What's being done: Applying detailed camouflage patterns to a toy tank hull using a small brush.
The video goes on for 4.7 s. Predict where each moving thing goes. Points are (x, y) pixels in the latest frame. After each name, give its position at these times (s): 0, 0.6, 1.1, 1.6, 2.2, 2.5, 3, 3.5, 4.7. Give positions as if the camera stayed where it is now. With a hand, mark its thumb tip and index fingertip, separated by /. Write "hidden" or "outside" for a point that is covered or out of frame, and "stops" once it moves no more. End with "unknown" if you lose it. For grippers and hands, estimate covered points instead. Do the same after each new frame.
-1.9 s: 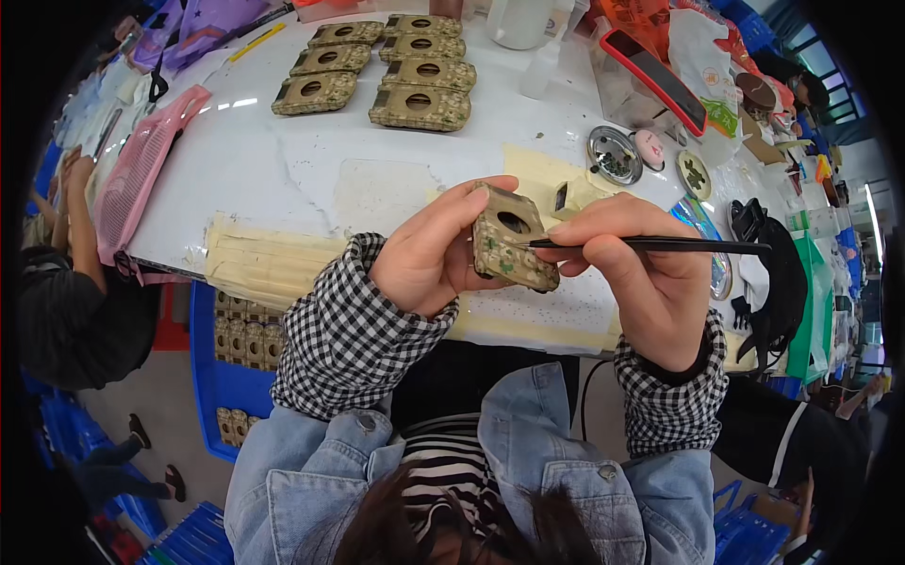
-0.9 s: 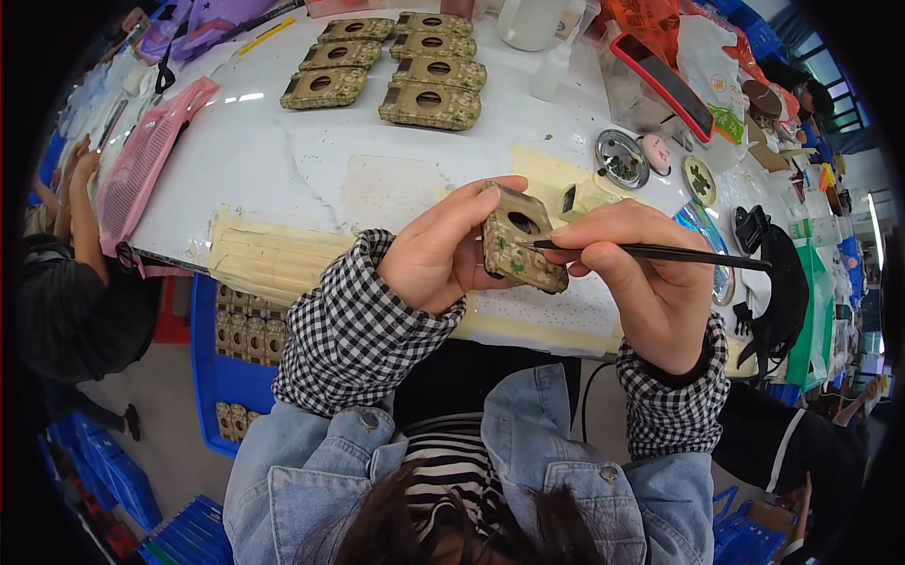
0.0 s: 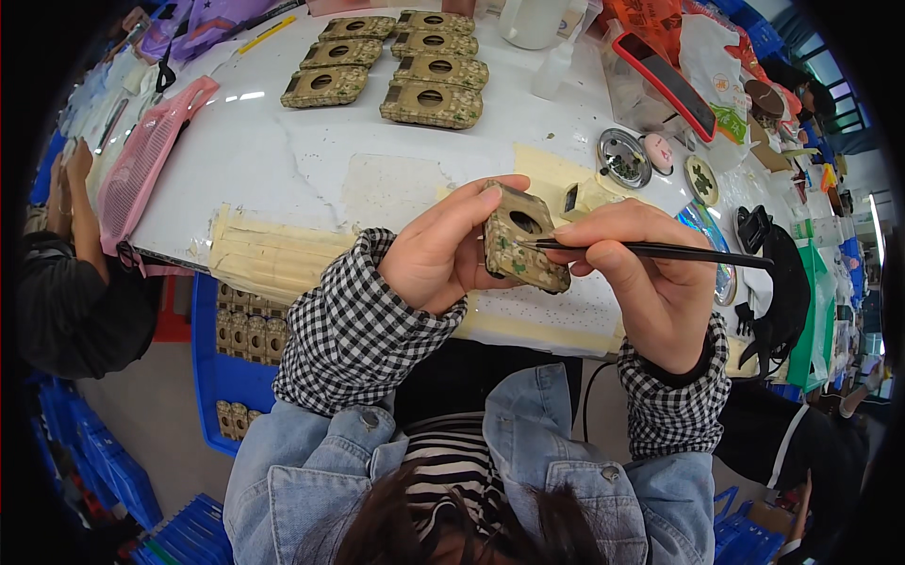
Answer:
black tweezers: (655, 250) (654, 254) hidden hidden (652, 274) (651, 277) (651, 280) (652, 292) (646, 296)

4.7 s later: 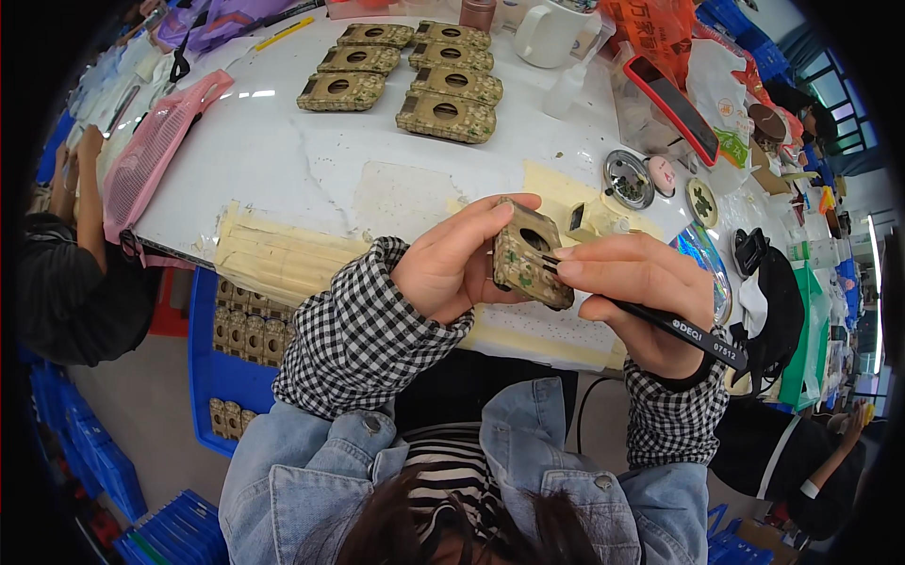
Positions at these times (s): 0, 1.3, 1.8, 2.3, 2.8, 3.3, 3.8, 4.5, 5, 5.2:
camouflage toy tank hull: (532, 256) (531, 256) (532, 256) (533, 256) (533, 257) (530, 255) (523, 239) (528, 206) (537, 216) (543, 227)
black tweezers: (649, 314) (646, 320) (646, 318) (647, 316) (646, 317) (670, 305) (708, 299) (673, 270) (675, 273) (714, 302)
thin applicator stick: hidden hidden hidden hidden hidden (629, 230) (629, 230) (635, 216) (635, 228) (668, 234)
left hand: (498, 206)/(539, 204) (497, 206)/(540, 203) (499, 207)/(539, 205) (498, 206)/(538, 205) (499, 207)/(539, 204) (493, 203)/(536, 202) (484, 193)/(528, 197) (479, 168)/(534, 175) (499, 177)/(543, 184) (510, 182)/(551, 190)

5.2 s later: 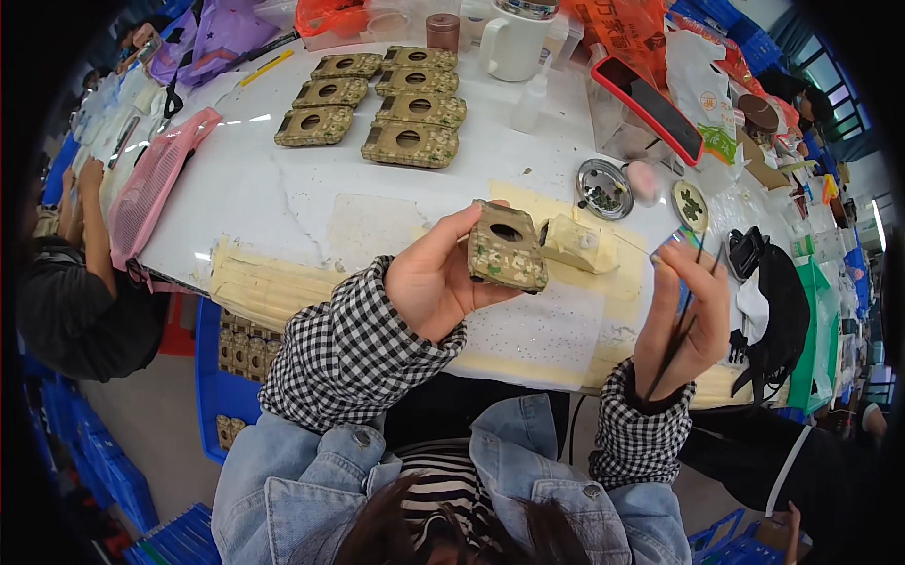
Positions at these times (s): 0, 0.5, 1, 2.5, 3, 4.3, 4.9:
camouflage toy tank hull: (506, 247) (517, 260) hidden (424, 229) (430, 234) (450, 247) (481, 261)
black tweezers: (689, 316) (632, 290) (629, 290) (649, 351) (638, 340) (675, 330) (594, 326)
thin applicator stick: (633, 246) (569, 258) (567, 256) (604, 240) stops
right hand: (653, 265)/(666, 251) (593, 251)/(590, 245) (587, 252)/(585, 245) (622, 343)/(617, 331) (614, 331)/(602, 328) (654, 315)/(634, 306) (533, 316)/(531, 285)

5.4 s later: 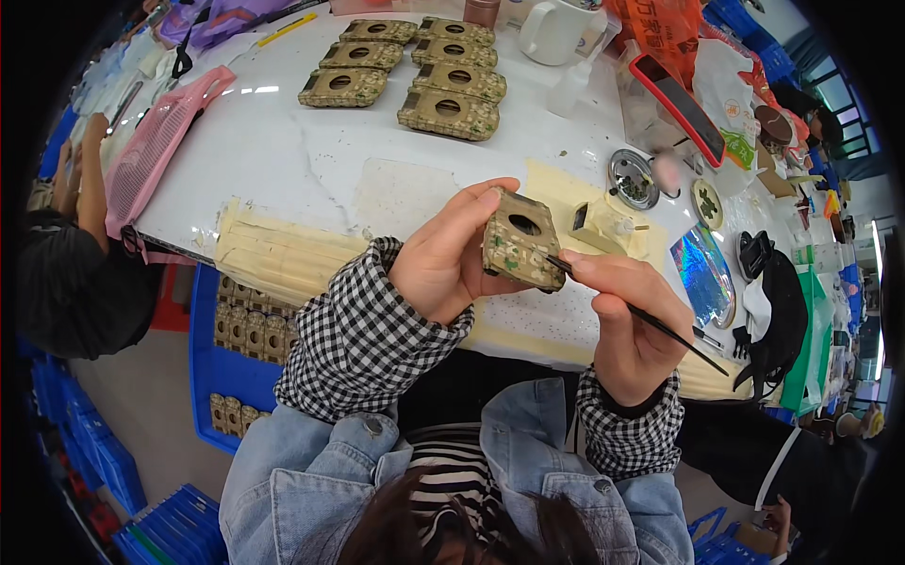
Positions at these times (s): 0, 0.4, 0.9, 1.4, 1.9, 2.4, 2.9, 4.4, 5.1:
black tweezers: (638, 312) (638, 314) (638, 313) (638, 314) (637, 314) (636, 315) (711, 307) (651, 286) (665, 271)
thin applicator stick: (639, 227) (639, 227) (639, 227) (639, 227) (639, 227) (639, 227) (639, 227) (591, 248) (622, 231)

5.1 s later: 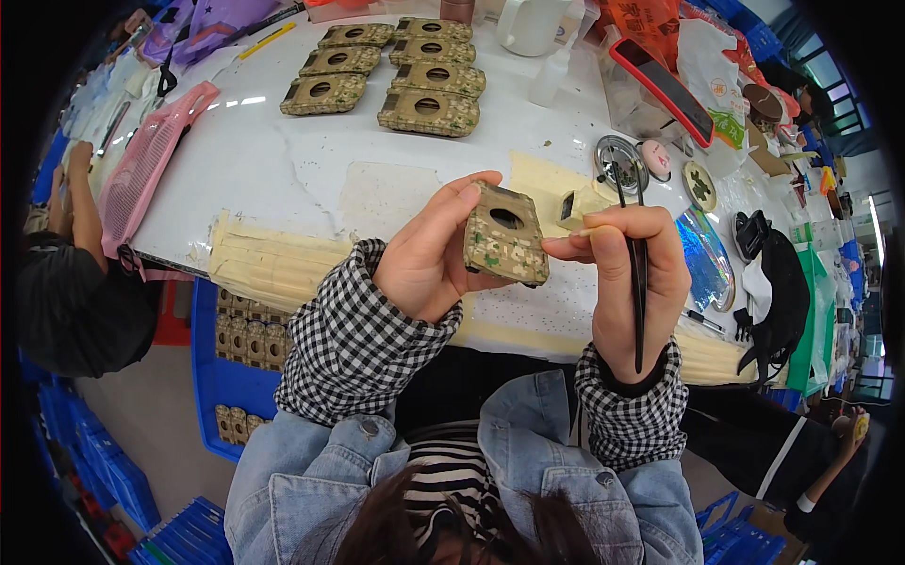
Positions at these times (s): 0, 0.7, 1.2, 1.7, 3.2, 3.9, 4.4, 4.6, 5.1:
camouflage toy tank hull: (505, 233) (499, 229) (486, 232) stops
black tweezers: (655, 255) (666, 244) (671, 300) (651, 305) (643, 301) stops
thin applicator stick: (607, 217) (631, 204) (617, 209) stops
left hand: (460, 185)/(503, 181) (451, 186)/(491, 178) (441, 187)/(487, 176) stops

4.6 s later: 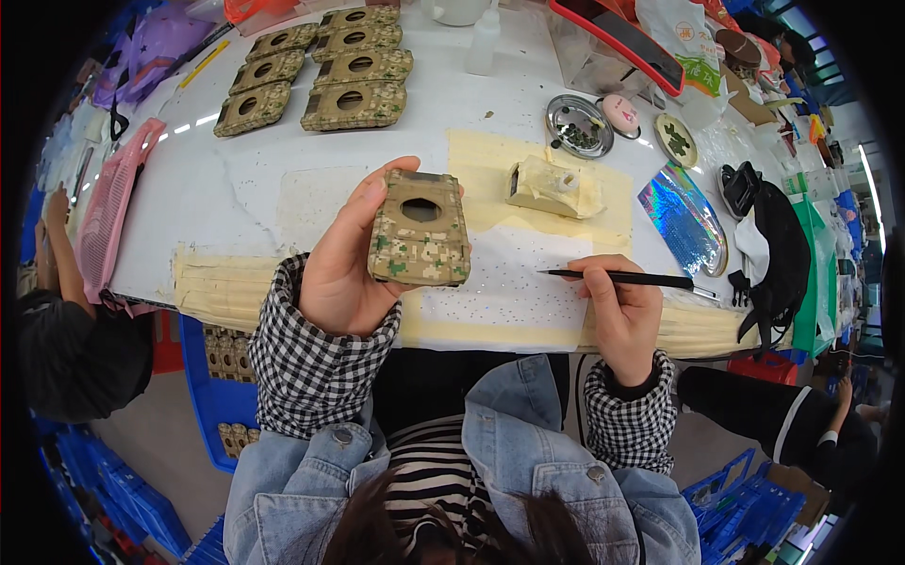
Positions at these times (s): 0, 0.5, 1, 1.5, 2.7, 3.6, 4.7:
camouflage toy tank hull: (420, 229) (420, 228) (430, 222) (438, 223) stops
black tweezers: (617, 277) (622, 275) (650, 271) (597, 258) stops
right hand: (588, 268)/(577, 267) (595, 266)/(580, 265) (627, 264)/(603, 246) (551, 251)/(523, 229) (537, 257)/(516, 231) stops

